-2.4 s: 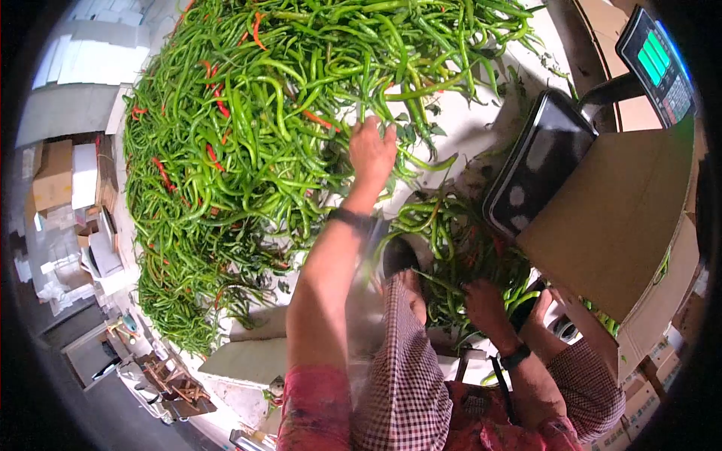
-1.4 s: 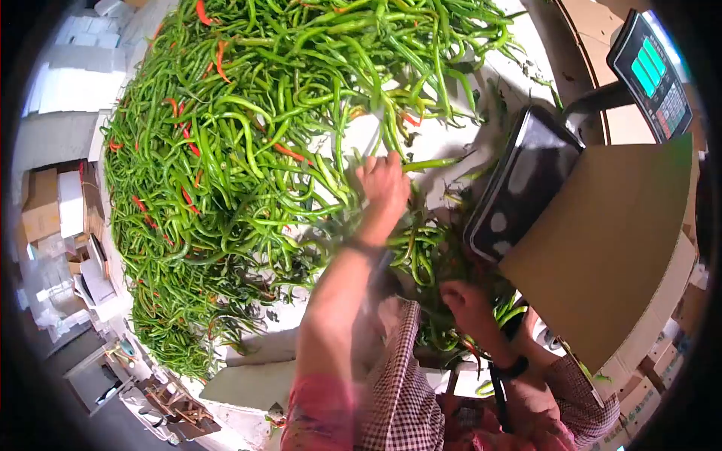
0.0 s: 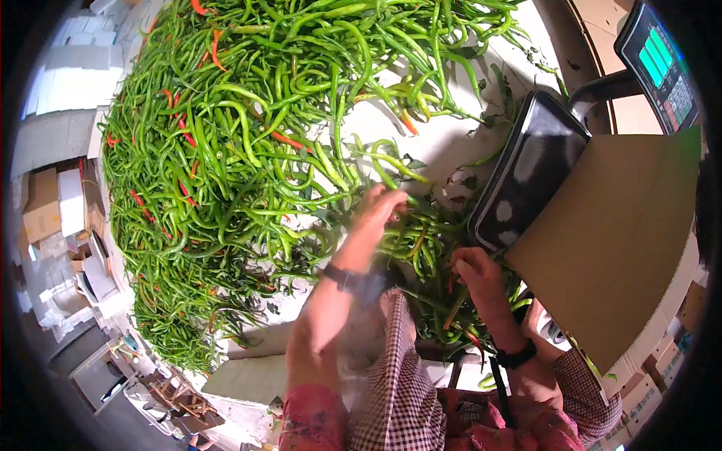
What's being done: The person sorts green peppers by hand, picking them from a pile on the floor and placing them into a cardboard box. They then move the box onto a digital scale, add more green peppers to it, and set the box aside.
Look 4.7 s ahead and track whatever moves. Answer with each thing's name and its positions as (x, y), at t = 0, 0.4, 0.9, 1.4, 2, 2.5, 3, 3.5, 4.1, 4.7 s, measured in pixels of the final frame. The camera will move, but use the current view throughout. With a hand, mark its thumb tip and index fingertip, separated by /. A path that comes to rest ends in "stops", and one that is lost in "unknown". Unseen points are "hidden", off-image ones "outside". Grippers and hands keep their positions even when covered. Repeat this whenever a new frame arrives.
bunch of long green peppers: (384, 171) (384, 171) (402, 159) (459, 193) (454, 178) (478, 205) (512, 230) (516, 241) (504, 285) (480, 275)
yellow-green pepper: (407, 171) (407, 171) (407, 171) (407, 171) (407, 171) (407, 171) (407, 171) (444, 143) (428, 241) (405, 234)
left hand: (405, 192)/(402, 196) (390, 187)/(387, 183) (346, 149)/(332, 135) (362, 165)/(344, 156) (405, 187)/(399, 178) (323, 105)/(318, 109) (395, 228)/(397, 224) (431, 163)/(431, 156) (417, 239)/(431, 238) (389, 224)/(398, 220)
right hand: (458, 265)/(455, 257) (437, 222)/(437, 204) (421, 195)/(425, 183) (446, 225)/(443, 220) (442, 199)/(435, 194) (459, 250)/(454, 246) (481, 273)/(479, 268) (483, 276)/(479, 272) (478, 298)/(473, 293) (458, 291)/(459, 285)

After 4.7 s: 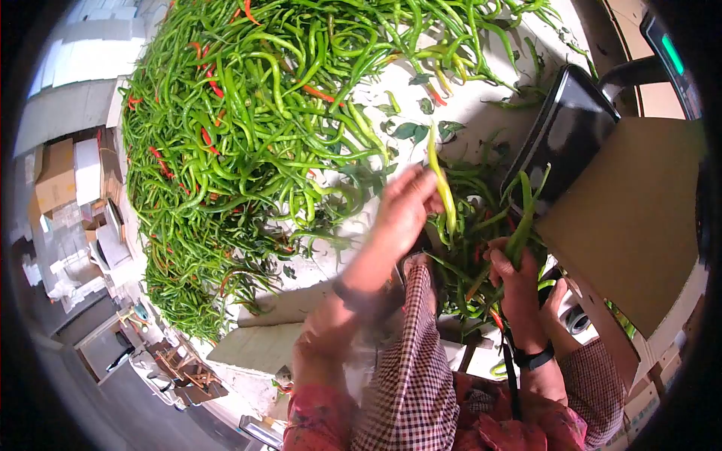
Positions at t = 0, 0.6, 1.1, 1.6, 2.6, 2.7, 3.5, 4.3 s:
bunch of long green peppers: (521, 228) (509, 226) (529, 222) (530, 221) (539, 224) (540, 224) (517, 223) (517, 221)
yellow-green pepper: (442, 184) (458, 170) stops
pale green pepper: (367, 130) (384, 141) (409, 171) (433, 185) hidden hidden hidden hidden
left hand: (427, 171)/(434, 170) (389, 146)/(382, 146) (435, 206)/(442, 203) (445, 228)/(453, 208) (415, 171)/(414, 161) (413, 163)/(415, 154) (352, 176)/(353, 165) (420, 169)/(413, 144)
right hand: (493, 252)/(493, 247) (484, 252)/(483, 249) (503, 247)/(500, 242) (502, 245)/(498, 239) (508, 246)/(507, 242) (509, 246)/(509, 242) (505, 241)/(496, 227) (500, 245)/(498, 236)

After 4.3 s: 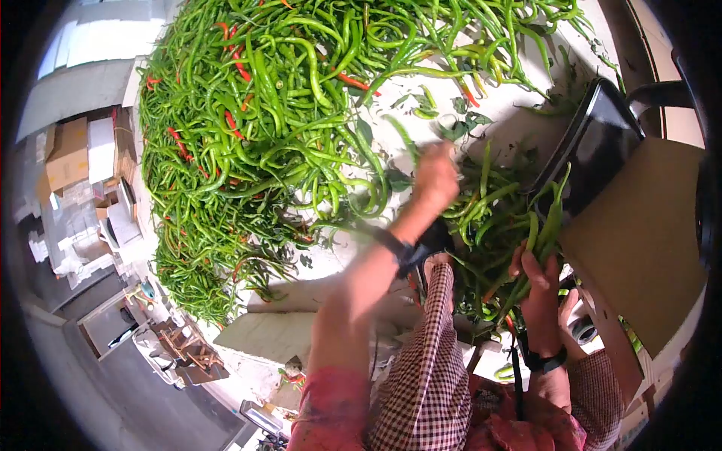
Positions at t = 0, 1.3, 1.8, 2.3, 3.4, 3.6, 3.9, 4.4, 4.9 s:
bunch of long green peppers: (545, 231) (540, 230) (571, 297) outside hidden hidden hidden hidden hidden
thick C-shaped green pepper: (363, 189) (363, 189) (383, 258) hidden hidden hidden hidden hidden hidden
slender hooked green pepper: hidden hidden hidden hidden (681, 322) (683, 322) hidden hidden (668, 333)
left hand: (451, 169)/(446, 143) (383, 200)/(374, 195) (374, 262)/(381, 251) unknown
right hand: (528, 254)/(525, 244) (529, 254)/(527, 234) (555, 327)/(547, 296) outside/(572, 448) unknown

